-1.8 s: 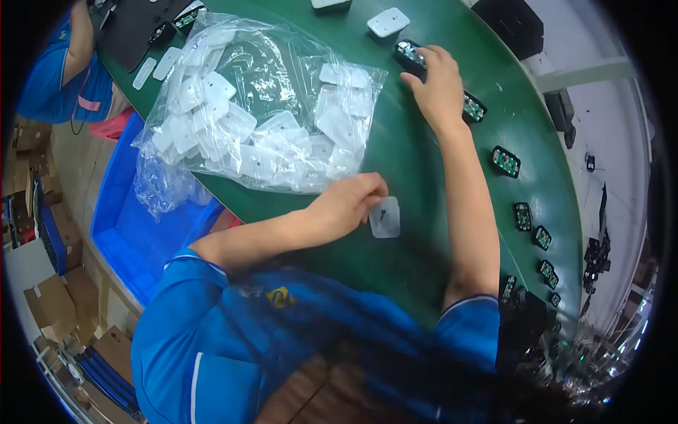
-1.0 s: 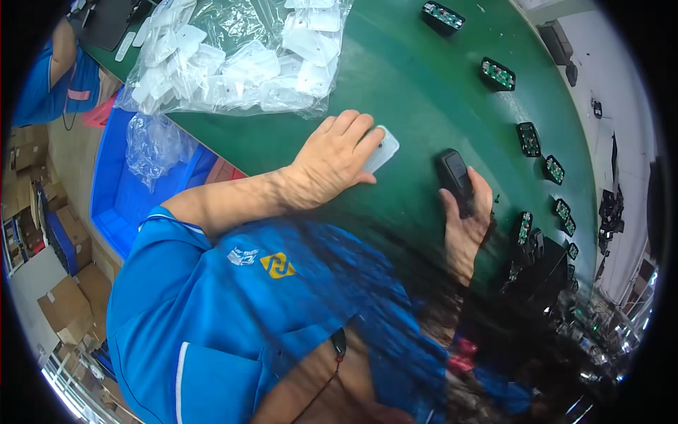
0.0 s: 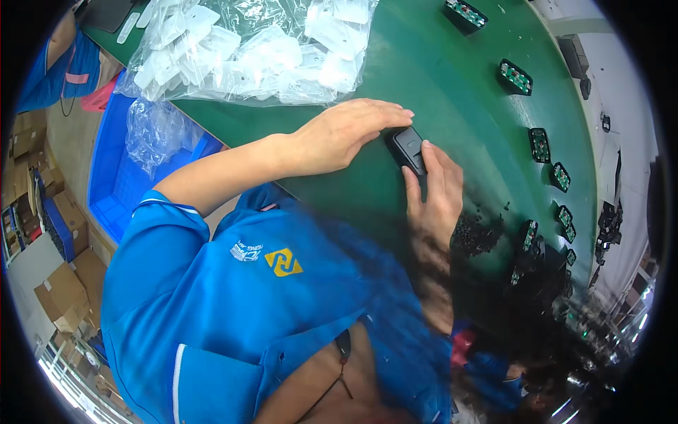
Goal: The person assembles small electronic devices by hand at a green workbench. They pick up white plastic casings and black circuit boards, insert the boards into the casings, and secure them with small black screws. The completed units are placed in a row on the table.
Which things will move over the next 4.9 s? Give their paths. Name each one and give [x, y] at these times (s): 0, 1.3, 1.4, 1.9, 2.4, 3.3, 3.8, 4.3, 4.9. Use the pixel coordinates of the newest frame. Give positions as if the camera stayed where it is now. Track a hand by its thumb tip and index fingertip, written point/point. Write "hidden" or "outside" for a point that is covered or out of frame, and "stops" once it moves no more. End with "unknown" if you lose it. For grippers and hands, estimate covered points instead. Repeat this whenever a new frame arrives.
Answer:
black housing with circuit board: [408, 149] outside outside outside outside stops
clear bag of white covers: [254, 53] [254, 53] [254, 53] [254, 53] [278, 35] [257, 26] [258, 38] [269, 56] [269, 56]
white plastic cover: hidden hidden hidden hidden hidden hidden hidden [276, 19] [390, 159]
small black pin: hidden hidden hidden [509, 197] hidden hidden hidden hidden [447, 200]
left hand: [373, 135]/[411, 121] outside outside outside [209, 3]/outside outside [226, 3]/outside [269, 28]/[257, 19] [362, 142]/[365, 126]
right hand: [410, 170]/[427, 143] [528, 228]/[529, 218] [525, 242]/[528, 237] [508, 203]/[513, 202] [512, 217]/[514, 216] [515, 214]/[514, 212] [484, 201]/[482, 199] [470, 204]/[470, 203] [457, 206]/[456, 201]

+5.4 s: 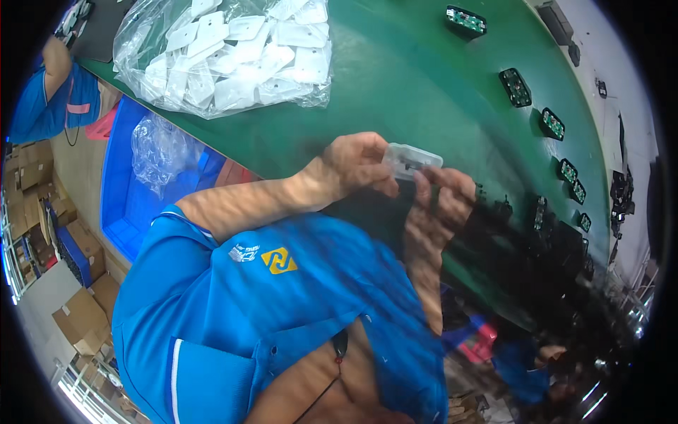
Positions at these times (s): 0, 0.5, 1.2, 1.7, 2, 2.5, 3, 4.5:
black housing with circuit board: hidden hidden hidden hidden outside [476, 131] [475, 159] [437, 105]
white plastic cover: [412, 162] [415, 156] [413, 175] [401, 98] [388, 80] [402, 141] [422, 142] hidden
small black pin: [412, 166] [408, 160] [402, 124] [397, 99] [387, 89] hidden hidden hidden
left hand: [390, 167]/[394, 162] [401, 163]/[400, 156] [402, 181]/[400, 175] [379, 93]/[394, 87] [368, 78]/[373, 77] [420, 117]/[426, 97] [394, 147]/[431, 120] [416, 113]/[420, 84]
right hand: [416, 172]/[424, 171] [412, 162]/[416, 165] [415, 178]/[430, 170] [416, 97]/[427, 86] outside [488, 136]/[491, 119] [469, 179]/[486, 154] [453, 108]/[448, 86]

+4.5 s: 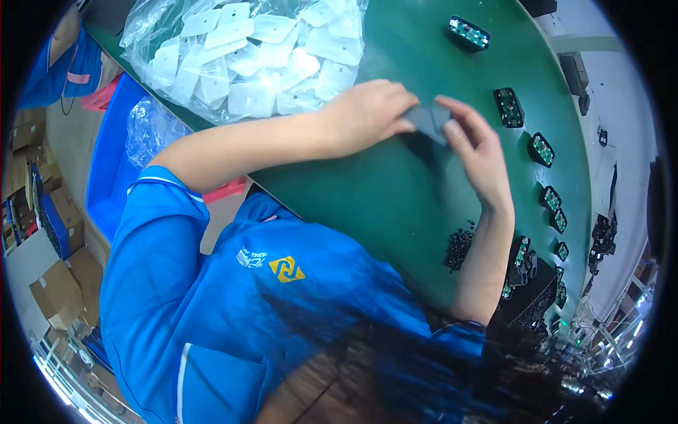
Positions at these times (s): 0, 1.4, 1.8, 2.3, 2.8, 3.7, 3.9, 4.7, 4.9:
black housing with circuit board: [429, 122] [435, 19] [435, 19] [435, 19] [435, 19] hidden hidden hidden hidden
white plastic cover: hidden hidden [271, 26] [384, 187] [416, 219] [411, 180] [406, 201] [417, 193] [410, 186]
small black pin: hidden hidden hidden hidden [496, 245] [421, 200] [419, 202] [410, 196] [409, 196]
left hand: [407, 126]/[416, 99] [236, 34]/[229, 28] [261, 41]/[264, 17] [383, 185]/[392, 156] [410, 219]/[428, 217] [409, 204]/[418, 196] [408, 201]/[424, 189] [399, 199]/[405, 194] [396, 193]/[401, 189]
right hand: [445, 126]/[443, 104] [505, 206]/[523, 194] [488, 252]/[503, 246] [489, 240]/[493, 238] [497, 252]/[500, 248] [424, 206]/[425, 205] [423, 210]/[424, 205] [409, 200]/[414, 208] [401, 199]/[410, 204]

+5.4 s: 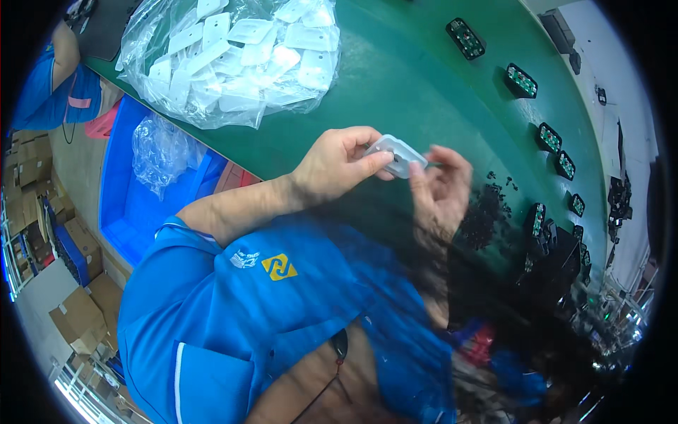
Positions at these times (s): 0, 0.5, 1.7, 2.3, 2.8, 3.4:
black housing with circuit board: hidden hidden hidden outside [467, 118] [461, 143]
white plastic cover: [397, 156] [404, 149] [402, 167] [383, 129] [379, 127] [396, 123]
small black pin: [396, 158] [405, 153] [400, 163] hidden hidden [400, 121]
left hand: [386, 158]/[392, 153] [393, 153]/[400, 148] [388, 159]/[398, 152] [384, 108]/[390, 106] [375, 162]/[378, 104] [368, 124]/[398, 96]
right hand: [407, 169]/[420, 155] [404, 168]/[413, 160] [399, 169]/[409, 162] outside [472, 124]/[479, 96] [460, 159]/[475, 134]

